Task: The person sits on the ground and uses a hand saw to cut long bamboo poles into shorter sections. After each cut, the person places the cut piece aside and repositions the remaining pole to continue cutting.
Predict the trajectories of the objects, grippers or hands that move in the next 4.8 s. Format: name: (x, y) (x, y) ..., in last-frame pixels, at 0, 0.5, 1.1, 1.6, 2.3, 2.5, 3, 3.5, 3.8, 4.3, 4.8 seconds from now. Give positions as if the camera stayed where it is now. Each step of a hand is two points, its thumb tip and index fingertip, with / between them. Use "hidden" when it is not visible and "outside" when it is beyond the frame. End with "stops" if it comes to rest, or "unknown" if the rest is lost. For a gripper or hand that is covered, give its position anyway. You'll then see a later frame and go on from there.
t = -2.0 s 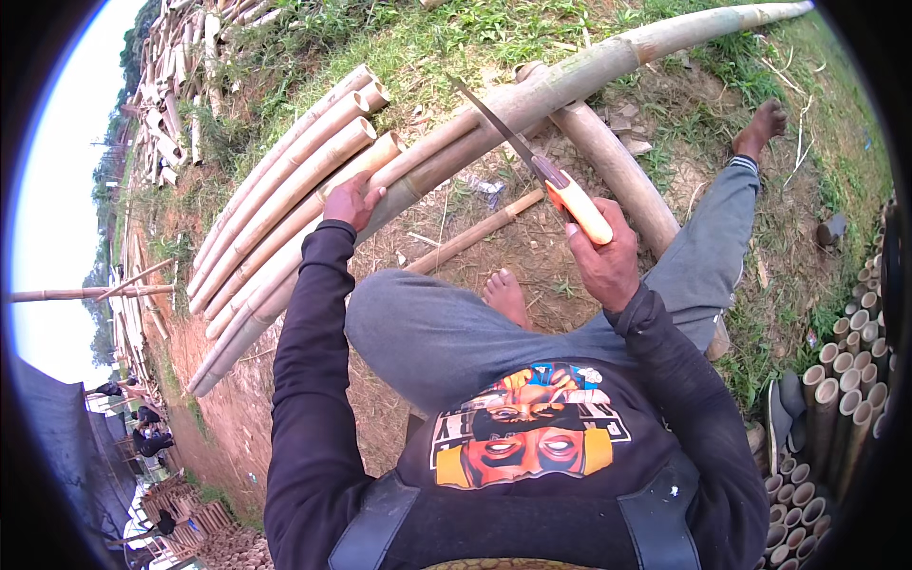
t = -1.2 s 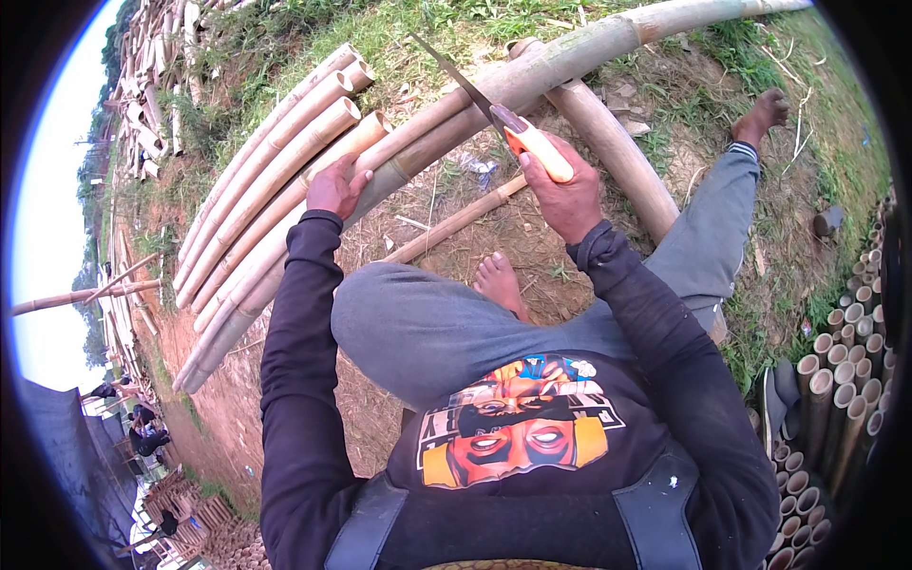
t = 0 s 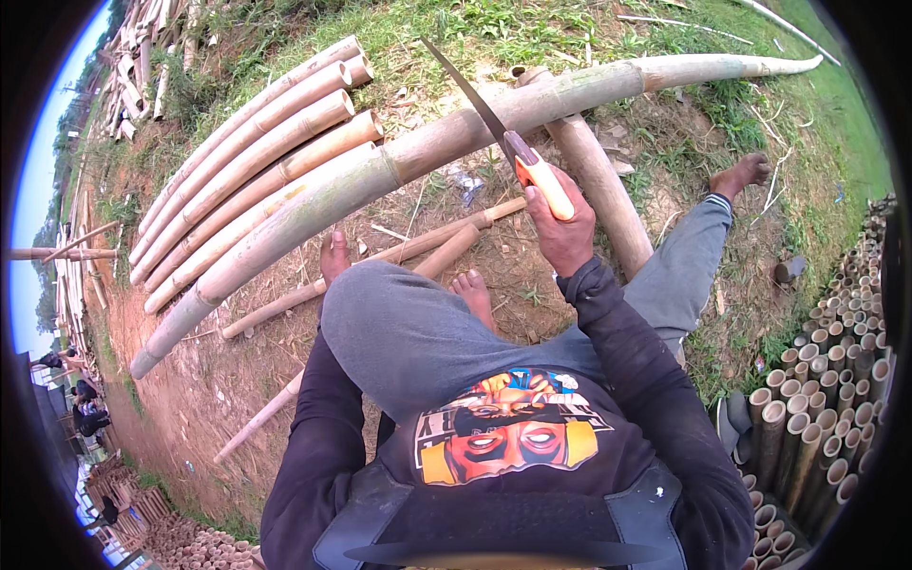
hand saw with orange handle: (506, 140) (516, 136) (561, 115) (565, 127) (578, 158) (590, 179) (601, 205) (546, 93) (555, 105) (536, 80) (547, 98)
long thick bamboo pole: (534, 104) (541, 95) (571, 87) (582, 89) stops
left hand: (337, 231)/(330, 232) (261, 233)/(282, 211) (349, 192)/(366, 202) (411, 185)/(388, 136) stops
right hand: (529, 191)/(542, 163) (542, 198)/(557, 170) (593, 162)/(596, 145) (594, 181)/(599, 160) (615, 230)/(621, 207) (625, 251)/(631, 222) (631, 286)/(642, 255) (572, 149)/(575, 132) (587, 155)/(585, 160) (556, 108)/(560, 118) (574, 139)/(573, 145)

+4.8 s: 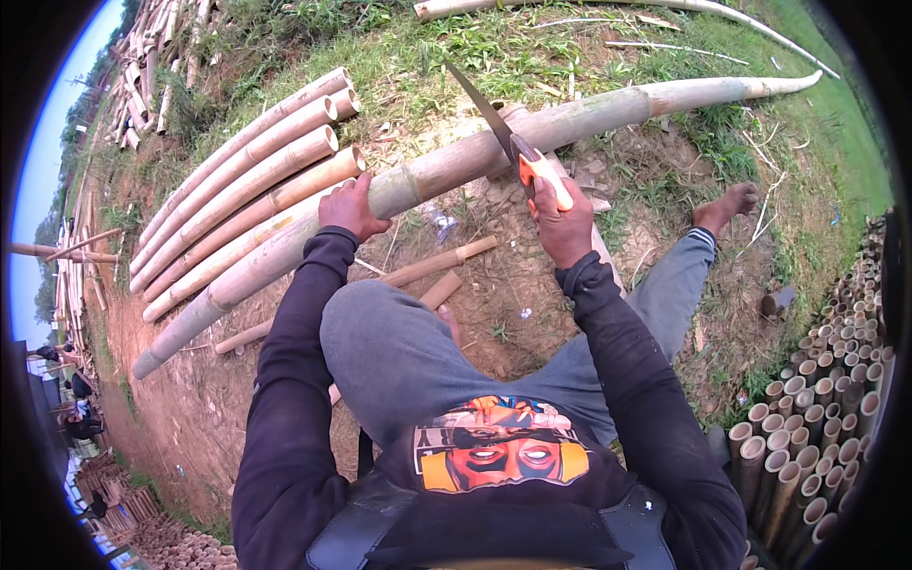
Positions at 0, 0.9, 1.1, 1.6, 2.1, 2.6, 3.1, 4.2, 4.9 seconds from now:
hand saw with orange handle: (510, 142) (557, 238) (539, 200) (507, 136) (534, 182) (562, 237) (557, 236) (538, 205) (561, 251)
right hand: (536, 185)/(537, 190) (593, 321)/(588, 317) (579, 264)/(571, 258) (524, 146)/(531, 140) (563, 238)/(568, 233) (595, 315)/(600, 301) (592, 325)/(596, 312) (566, 279)/(568, 271) (591, 337)/(595, 323)

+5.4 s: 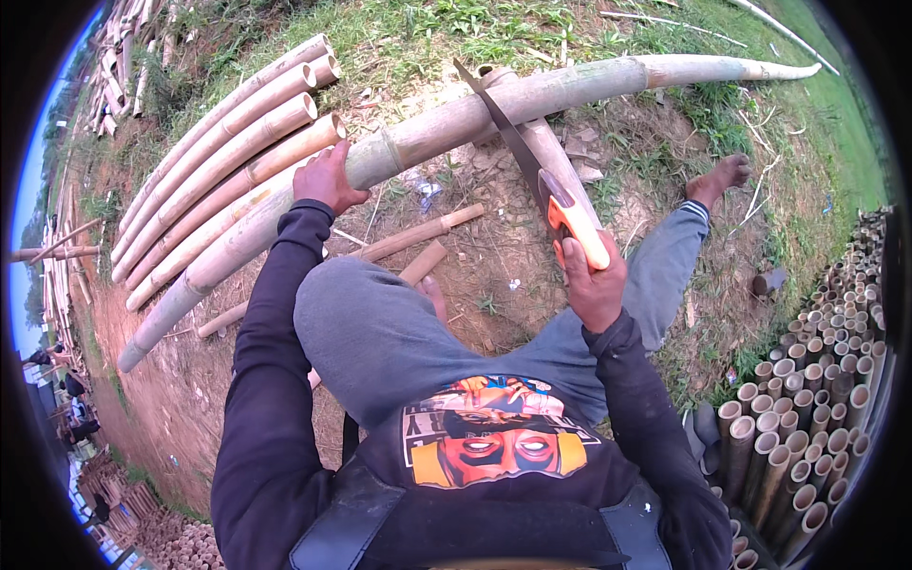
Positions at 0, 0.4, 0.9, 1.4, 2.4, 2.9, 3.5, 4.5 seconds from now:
hand saw with orange handle: (533, 168) (484, 87) (503, 115) (540, 192) (545, 196) (512, 135) (518, 152) (488, 98)
right hand: (566, 242)/(570, 233) (499, 99)/(506, 102) (528, 158)/(532, 155) (571, 270)/(576, 257) (573, 274)/(579, 262) (540, 194)/(546, 188) (545, 218)/(549, 208) (502, 110)/(508, 112)

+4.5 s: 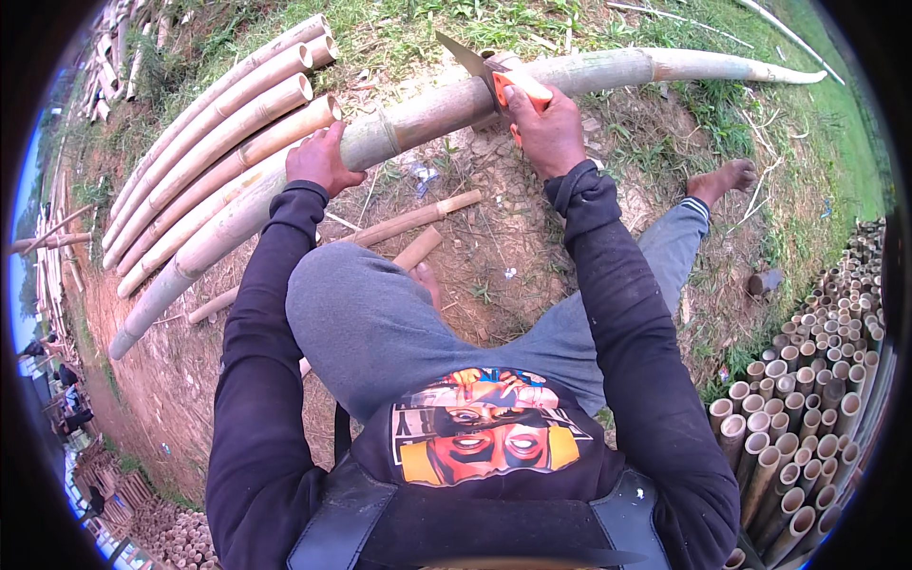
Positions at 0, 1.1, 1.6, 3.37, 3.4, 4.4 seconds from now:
hand saw with orange handle: (492, 83) (494, 87) (531, 162) (524, 157) (512, 133) (551, 215)
right hand: (506, 95)/(511, 97) (514, 119)/(520, 120) (561, 229)/(566, 219) (558, 217)/(564, 213) (542, 184)/(548, 183) (587, 306)/(590, 299)

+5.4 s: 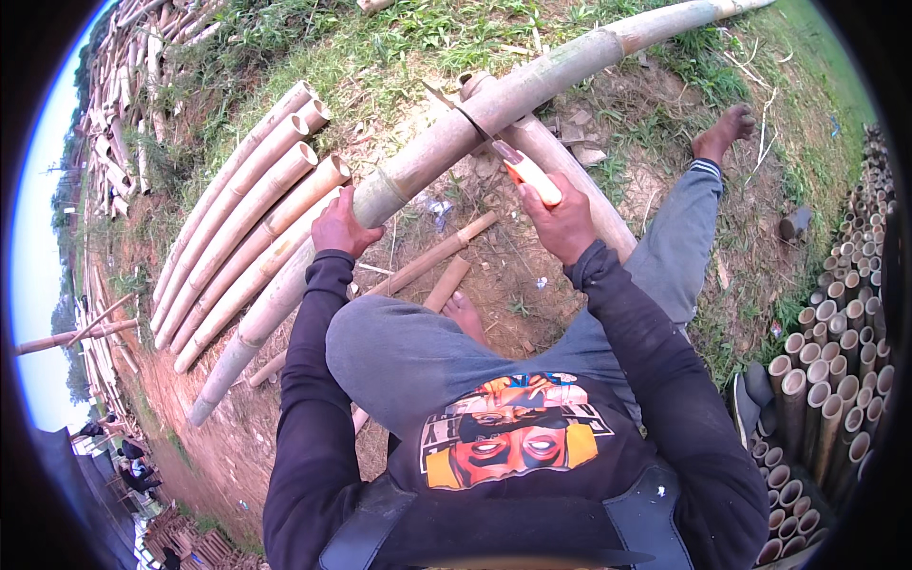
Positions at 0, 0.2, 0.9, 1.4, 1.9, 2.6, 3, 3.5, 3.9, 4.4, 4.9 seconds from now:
hand saw with orange handle: (490, 142) (553, 221) (503, 165) (539, 205) (545, 208) (473, 128) (509, 172) (496, 201) stops
greenish bamboo section: hidden hidden hidden hidden hidden hidden (331, 265) (351, 324) (350, 348) (303, 286) (244, 255)
left hand: (379, 228)/(349, 186) (380, 232)/(348, 189) (382, 234)/(354, 195) (384, 235)/(356, 196) (383, 236)/(355, 197) (381, 235)/(354, 194) (389, 244)/(365, 199) (435, 316)/(427, 266) (316, 357)/(335, 352) (252, 309)/(266, 299) (304, 212)/(283, 244)
right hand: (522, 189)/(531, 190) (593, 295)/(599, 285) (530, 225)/(542, 219) (578, 279)/(589, 270) (585, 285)/(593, 275) (497, 172)/(510, 171) (538, 222)/(549, 220) (542, 233)/(550, 233) (570, 245)/(568, 255) (457, 182)/(459, 195) (441, 262)/(440, 246)

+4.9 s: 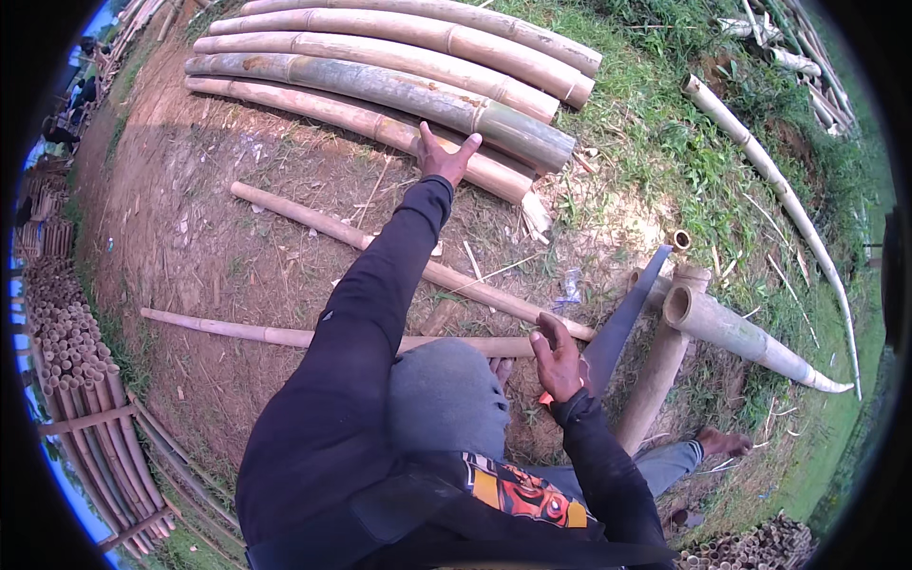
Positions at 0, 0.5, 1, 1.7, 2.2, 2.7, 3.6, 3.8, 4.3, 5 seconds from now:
long thick bamboo pole: (752, 343) (752, 343) (777, 369) (698, 290) (600, 267) (560, 237) (518, 225) stops
thin bamboo measuring stick: (302, 339) (302, 339) (302, 339) (302, 339) (302, 339) (302, 339) (304, 289) (315, 220) (362, 162) (426, 174)
left hand: (480, 140)/(419, 127) (621, 262)/(636, 209) (687, 333)/(721, 289) (281, 175)/(307, 103) (258, 173)/(297, 147) (264, 169)/(293, 164) (431, 323)/(440, 292) (477, 290)/(488, 250) (546, 246)/(556, 206) (543, 238)/(545, 199)
right hand: (533, 334)/(540, 316) (559, 425)/(567, 414) (543, 397)/(553, 389) (753, 382)/(727, 338) (469, 317)/(453, 269) (527, 425)/(538, 410) (555, 343)/(568, 308) (612, 331)/(631, 299) (662, 299)/(679, 268) (650, 286)/(663, 259)

